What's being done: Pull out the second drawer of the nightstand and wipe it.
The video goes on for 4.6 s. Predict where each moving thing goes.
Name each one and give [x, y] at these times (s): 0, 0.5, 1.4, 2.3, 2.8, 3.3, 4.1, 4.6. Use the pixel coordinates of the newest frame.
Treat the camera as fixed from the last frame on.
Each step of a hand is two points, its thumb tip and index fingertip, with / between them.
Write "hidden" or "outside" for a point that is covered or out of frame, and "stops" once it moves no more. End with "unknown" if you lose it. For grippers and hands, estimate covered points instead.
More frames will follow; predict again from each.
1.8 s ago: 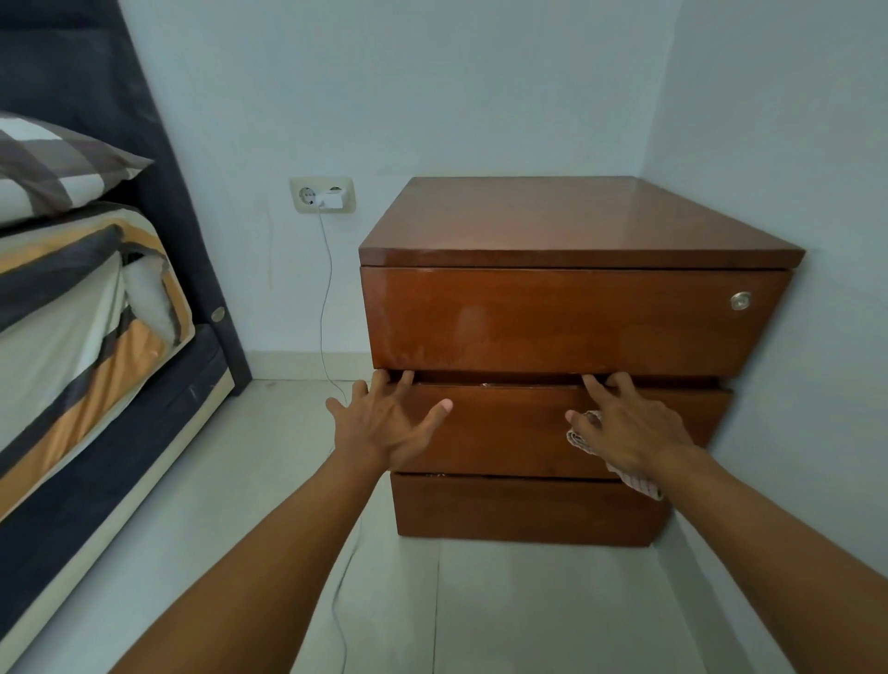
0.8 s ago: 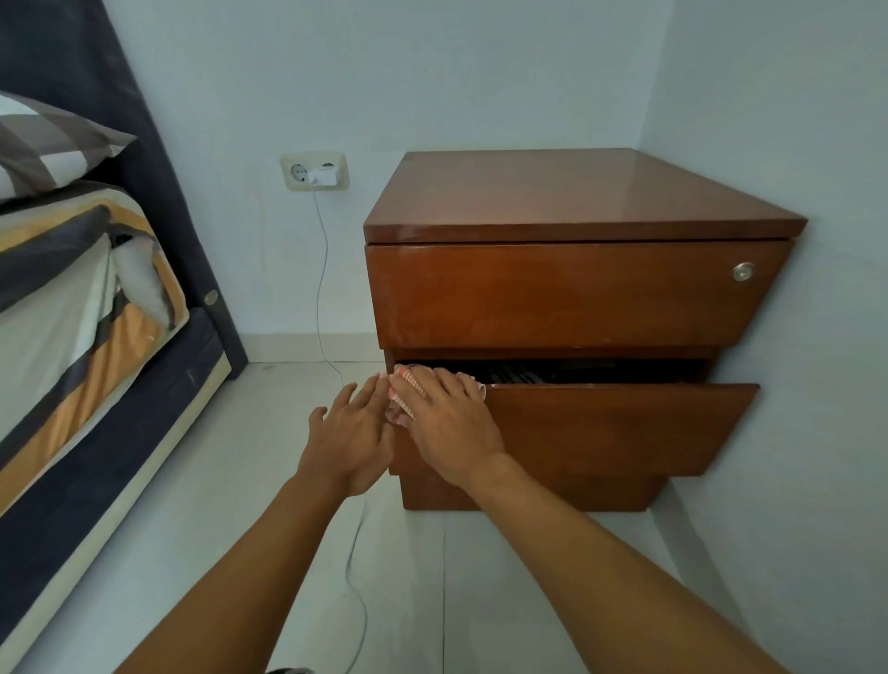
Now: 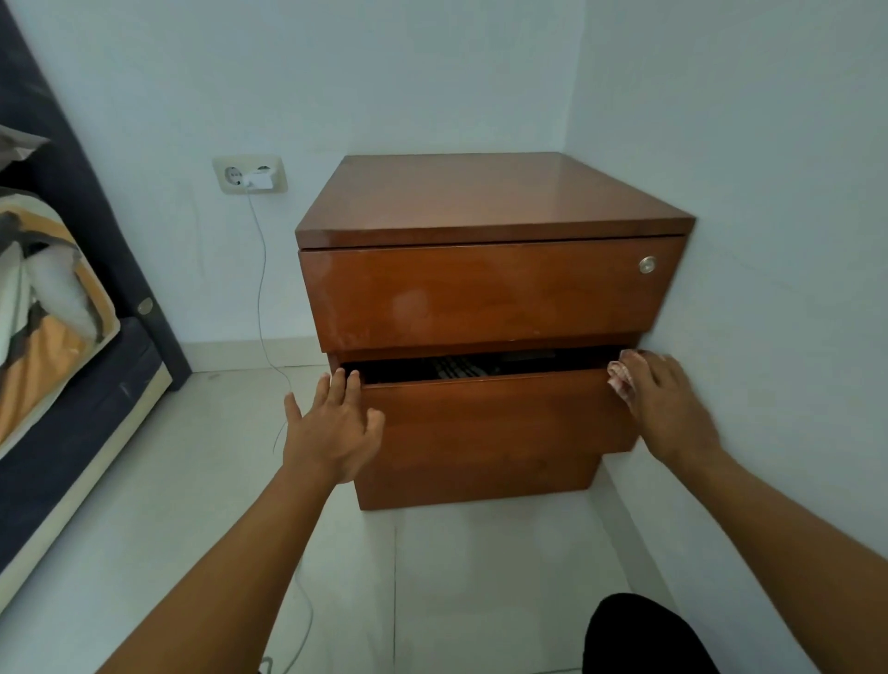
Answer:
red and white checked rag: [624, 378] [627, 372] [542, 386] [421, 400] [588, 395] [541, 416] [590, 431] [468, 435]
left hand: [378, 404]/[354, 368] [380, 406]/[357, 366] [384, 419]/[355, 373] [387, 423]/[356, 376] [392, 426]/[357, 380] [397, 424]/[358, 379] [400, 420]/[359, 377] [403, 418]/[359, 376]
right hand: [624, 393]/[629, 362] [640, 382]/[633, 356] [555, 394]/[549, 362] [413, 428]/[413, 388] [565, 410]/[601, 377] [508, 435]/[517, 405] [571, 438]/[607, 413] [460, 450]/[472, 416]

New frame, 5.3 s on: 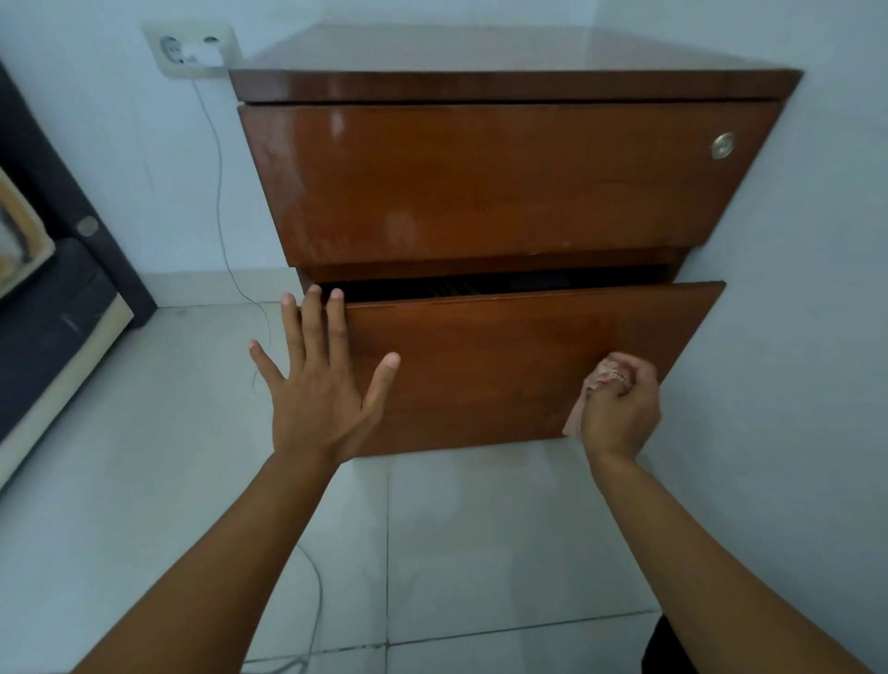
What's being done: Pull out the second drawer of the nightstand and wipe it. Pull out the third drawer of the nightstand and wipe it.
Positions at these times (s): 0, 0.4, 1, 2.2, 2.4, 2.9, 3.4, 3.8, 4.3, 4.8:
glossy brown wooden drawer: [501, 349] [504, 349] [493, 321] stops
red and white checked rag: [599, 386] [560, 385] [535, 388] [550, 452] [549, 451] [555, 445] [402, 380] [375, 413] [562, 397] [609, 393]
left hand: [392, 350]/[333, 292] [398, 372]/[344, 320] [379, 388]/[348, 353] [375, 420]/[346, 380] [375, 418]/[346, 380] [379, 415]/[346, 380] [338, 435]/[333, 401] [351, 431]/[349, 399] [374, 432]/[347, 400] [375, 437]/[349, 401]
right hand: [617, 375]/[609, 355] [529, 367]/[558, 308] [514, 382]/[531, 345] [497, 406]/[519, 369] [495, 409]/[519, 371] [491, 409]/[518, 372] [388, 396]/[376, 365] [387, 440]/[362, 399] [584, 421]/[565, 390] [632, 400]/[628, 385]

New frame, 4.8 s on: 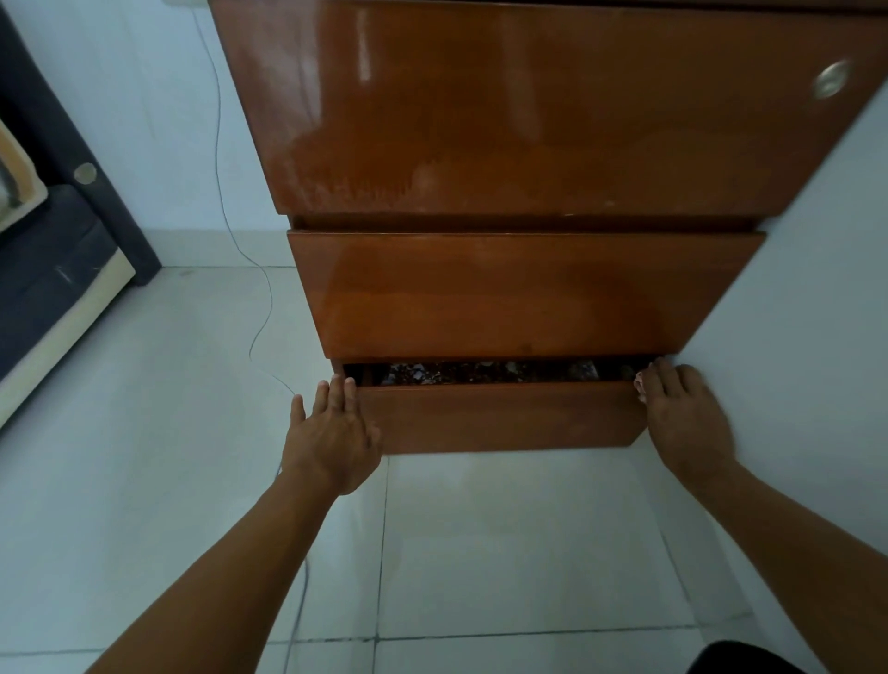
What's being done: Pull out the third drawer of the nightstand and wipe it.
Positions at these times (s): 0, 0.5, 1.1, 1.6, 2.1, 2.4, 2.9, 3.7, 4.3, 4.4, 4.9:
red and white checked rag: [642, 385] [467, 388] [637, 393] [488, 394] [522, 396] [629, 396] [396, 397] [643, 397] [477, 428] [523, 427] [545, 432]
left hand: [376, 417]/[350, 376] [376, 424]/[349, 375] [379, 425]/[350, 374] [374, 429]/[350, 375] [373, 436]/[349, 380] stops
right hand: [669, 395]/[665, 378] [483, 387]/[468, 362] [656, 416]/[648, 376] [481, 392]/[472, 367] [543, 413]/[527, 376] [636, 398]/[636, 371] [391, 418]/[402, 378] [634, 384]/[661, 401] [477, 433]/[482, 431] [532, 436]/[537, 425] [549, 451]/[545, 441]

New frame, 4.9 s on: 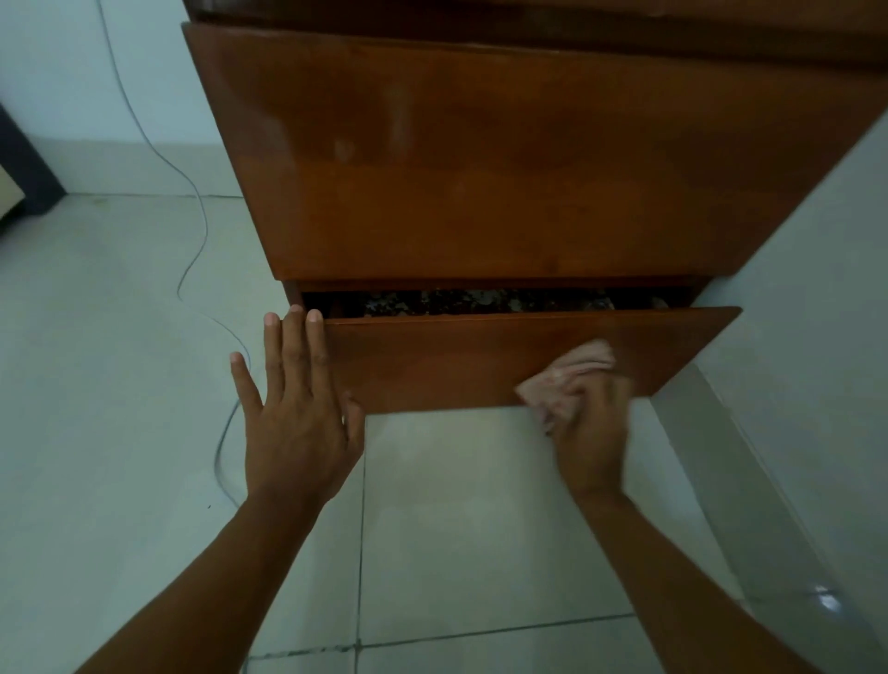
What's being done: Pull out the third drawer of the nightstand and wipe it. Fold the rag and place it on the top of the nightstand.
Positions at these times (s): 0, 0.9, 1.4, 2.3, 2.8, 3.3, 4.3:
glossy brown wooden drawer: [501, 361] [501, 361] [519, 358] [501, 336] [493, 338] stops
red and white checked rag: [566, 381] [637, 389] [567, 443] [565, 437] [583, 417] [822, 20] hidden
left hand: [345, 390]/[305, 316] [351, 392]/[308, 318] [364, 391]/[320, 325] [386, 352]/[330, 289] [421, 390]/[395, 339] outside unknown
right hand: [572, 404]/[567, 392] [631, 402]/[647, 391] [558, 381]/[584, 345] [529, 349]/[573, 291] [515, 337]/[533, 320] outside unknown

